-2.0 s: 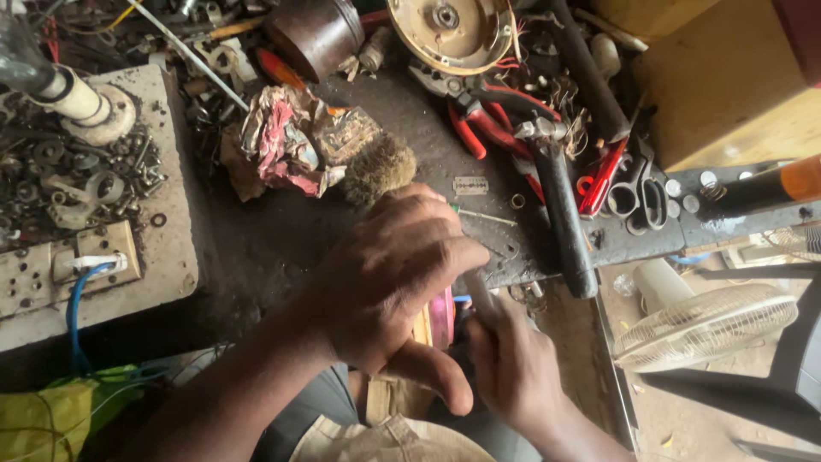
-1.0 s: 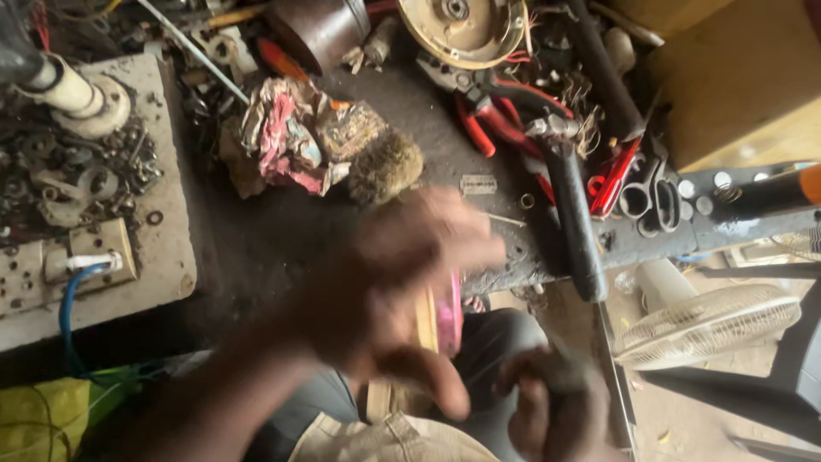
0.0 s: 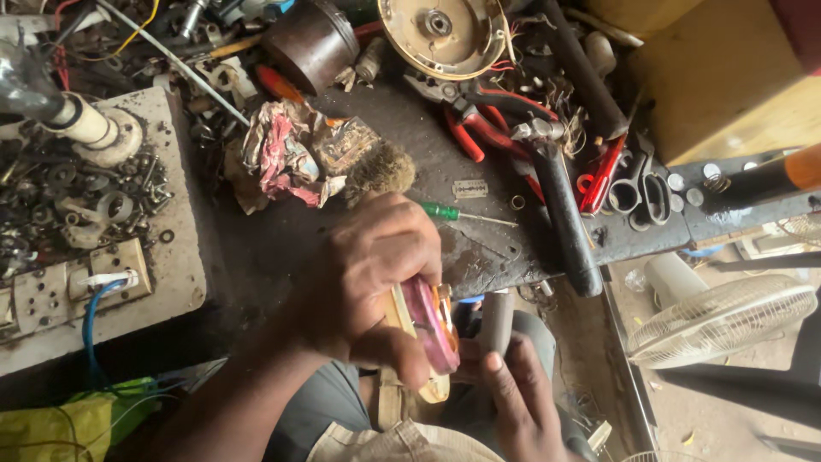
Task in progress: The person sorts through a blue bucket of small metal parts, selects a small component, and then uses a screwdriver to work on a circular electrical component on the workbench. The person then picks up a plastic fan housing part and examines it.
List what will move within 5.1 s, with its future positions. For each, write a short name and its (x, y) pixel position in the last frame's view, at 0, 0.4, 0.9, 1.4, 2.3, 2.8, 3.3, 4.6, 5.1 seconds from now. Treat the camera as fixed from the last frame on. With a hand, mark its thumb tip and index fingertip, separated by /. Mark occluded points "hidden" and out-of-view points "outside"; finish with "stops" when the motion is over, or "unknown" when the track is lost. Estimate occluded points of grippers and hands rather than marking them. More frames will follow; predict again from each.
round fan motor with copper coils: (423, 327) (433, 319) (438, 313) (432, 309) (398, 300) (427, 314) (423, 300) (396, 308) (404, 302)
grey metal file: (495, 327) (509, 323) (480, 301) (577, 412) (526, 336) (553, 402) (557, 406) (509, 326) (529, 335)
left hand: (419, 398)/(416, 279) (463, 418)/(427, 284) (469, 411)/(436, 281) (459, 412)/(426, 280) (354, 272)/(401, 247) (459, 406)/(423, 287) (463, 387)/(419, 279) (350, 314)/(401, 264) (400, 375)/(400, 270)
right hand: (498, 357)/(482, 338) (491, 342)/(486, 326) (477, 333)/(481, 325) (507, 376)/(498, 372) (532, 389)/(536, 331) (522, 392)/(516, 359) (486, 353)/(491, 327) (501, 346)/(502, 335) (514, 365)/(513, 343)

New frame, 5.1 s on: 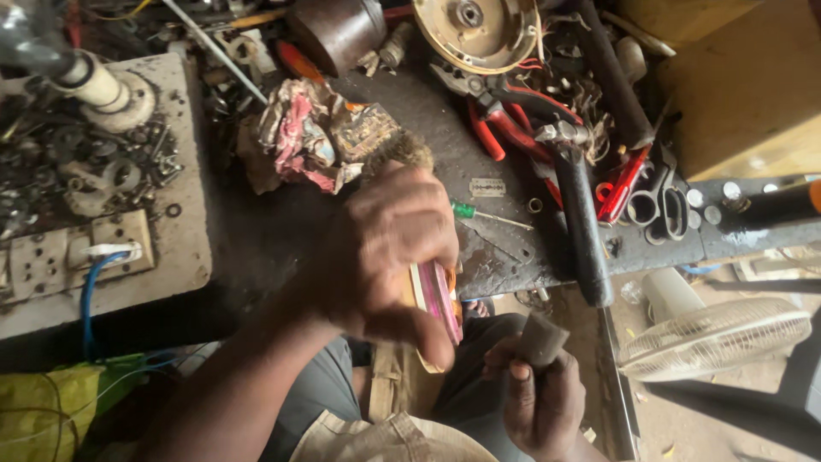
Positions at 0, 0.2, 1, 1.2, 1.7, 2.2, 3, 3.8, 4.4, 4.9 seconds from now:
round fan motor with copper coils: (434, 298) (447, 307) (455, 337) (431, 334) (432, 337) (433, 326) (415, 308) (441, 330) (431, 323) (436, 316)
grey metal file: (539, 344) (565, 381) (536, 330) (517, 319) (481, 297) (571, 391) (537, 341) (518, 365) (581, 423) (476, 305)
left hand: (433, 368)/(427, 267) (478, 404)/(431, 282) (508, 340)/(449, 273) (472, 324)/(430, 264) (460, 371)/(433, 280) (467, 364)/(434, 281) (407, 296)/(431, 251) (466, 383)/(435, 287) (446, 348)/(424, 274) (466, 389)/(430, 284)
right hand: (522, 372)/(522, 350) (533, 385)/(539, 352) (513, 359)/(521, 339) (497, 346)/(507, 341) (486, 338)/(499, 319) (517, 362)/(513, 352) (516, 357)/(529, 346) (501, 367)/(503, 356) (510, 384)/(508, 374) (497, 358)/(502, 351)

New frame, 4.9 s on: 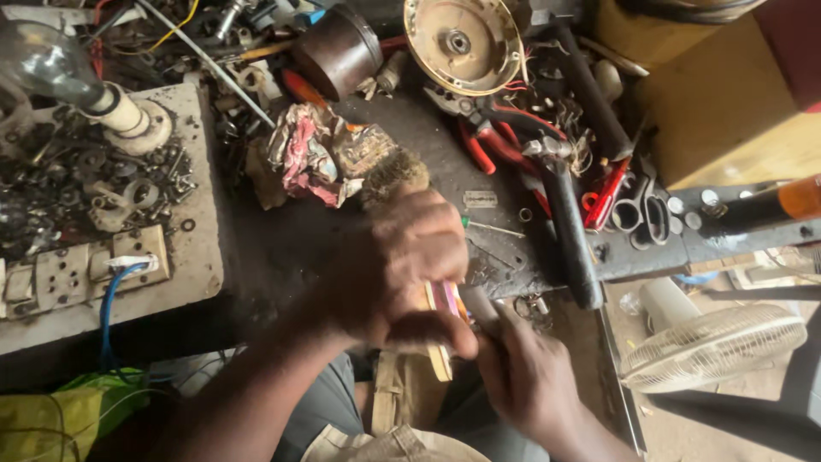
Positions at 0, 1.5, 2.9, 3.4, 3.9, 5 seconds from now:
round fan motor with copper coils: (443, 308) (403, 267) (352, 247) (354, 254) (379, 241) (372, 261)
grey metal file: (480, 308) (504, 251) (372, 267) (436, 250) hidden hidden
left hand: (472, 368)/(436, 282) (378, 256)/(358, 211) (298, 255)/(300, 228) (296, 263)/(298, 238) (325, 249)/(320, 225) (330, 278)/(291, 234)
right hand: (502, 357)/(507, 351) (523, 252)/(516, 221) (384, 266)/(391, 239) (447, 254)/(482, 195) (449, 212)/(460, 179) (451, 228)/(465, 195)

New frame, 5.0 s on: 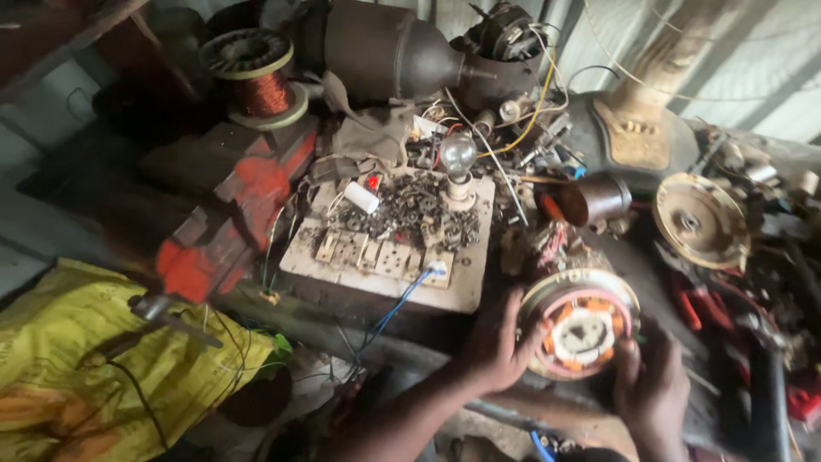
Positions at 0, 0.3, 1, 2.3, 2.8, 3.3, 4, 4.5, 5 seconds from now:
round fan motor with copper coils: (580, 327) (568, 322) (565, 320) (557, 318) (558, 323) (560, 321) (564, 321) (557, 322) (534, 331)
grey metal file: hidden hidden (630, 332) (618, 340) (648, 333) (679, 326) stops
green-handled screwdriver: (654, 352) (654, 352) (654, 352) (654, 352) (654, 352) (654, 352) (654, 352) (734, 385) (671, 445)
left hand: (545, 324)/(526, 287) (533, 320)/(522, 287) (528, 313)/(521, 284) (518, 297)/(520, 280) (519, 303)/(520, 286) (522, 304)/(524, 287) (527, 311)/(524, 291) (520, 311)/(504, 281) (519, 312)/(493, 283)
right hand: (625, 342)/(645, 322) (626, 337)/(654, 318) (619, 340)/(653, 318) (607, 341)/(628, 326) (653, 264)/(681, 243) (647, 414)/(656, 405) (644, 396)/(665, 368) (708, 379)/(751, 364) outside/(705, 451)

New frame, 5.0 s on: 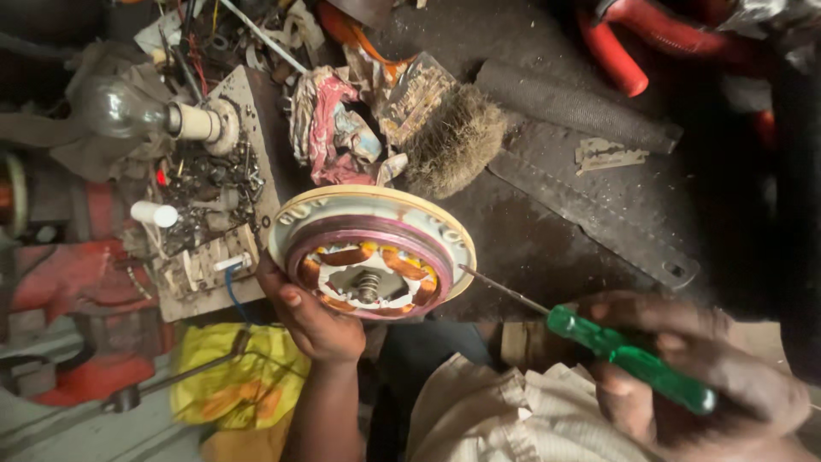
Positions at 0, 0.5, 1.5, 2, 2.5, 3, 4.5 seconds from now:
round fan motor with copper coils: (372, 257) (362, 265) (364, 273) (377, 271) (381, 276) (389, 270) (386, 251)
green-handled screwdriver: (603, 344) (572, 363) (477, 314) (492, 324) (483, 322) (503, 318) (650, 373)
left hand: (281, 293)/(284, 233) (273, 303)/(281, 237) (275, 315)/(287, 246) (287, 312)/(296, 249) (290, 316)/(302, 257) (304, 311)/(308, 256) (328, 243)/(301, 195)
right hand: (611, 385)/(655, 347) (588, 388)/(642, 363) (485, 341)/(494, 304) (494, 346)/(513, 306) (484, 341)/(494, 299) (488, 353)/(487, 310) (563, 441)/(627, 454)

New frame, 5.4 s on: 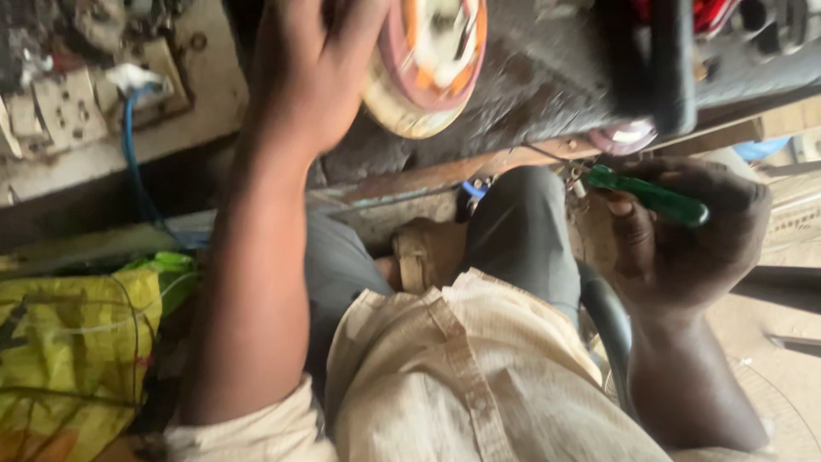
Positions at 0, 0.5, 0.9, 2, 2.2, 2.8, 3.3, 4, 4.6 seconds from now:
round fan motor with copper coils: (423, 54) (380, 39) (378, 55) (510, 17) (515, 5) outside stops
green-handled screwdriver: (629, 187) (580, 10) (596, 44) (596, 44) (596, 44) (596, 44) (596, 44) (596, 44) hidden
cream round fan housing cover: hidden outside outside outside outside (679, 236) (684, 292) (537, 197) (582, 4)
left hand: outside (293, 66)/(301, 25) (277, 69)/(291, 9) (409, 3)/outside outside (466, 73)/outside (482, 249)/(537, 190) (453, 198)/(443, 138) outside
right hand: (615, 199)/(679, 184) (605, 23)/outside outside outside outside (768, 307)/(778, 288) (759, 335)/(738, 323) (576, 222)/(593, 168) (609, 59)/(606, 41)

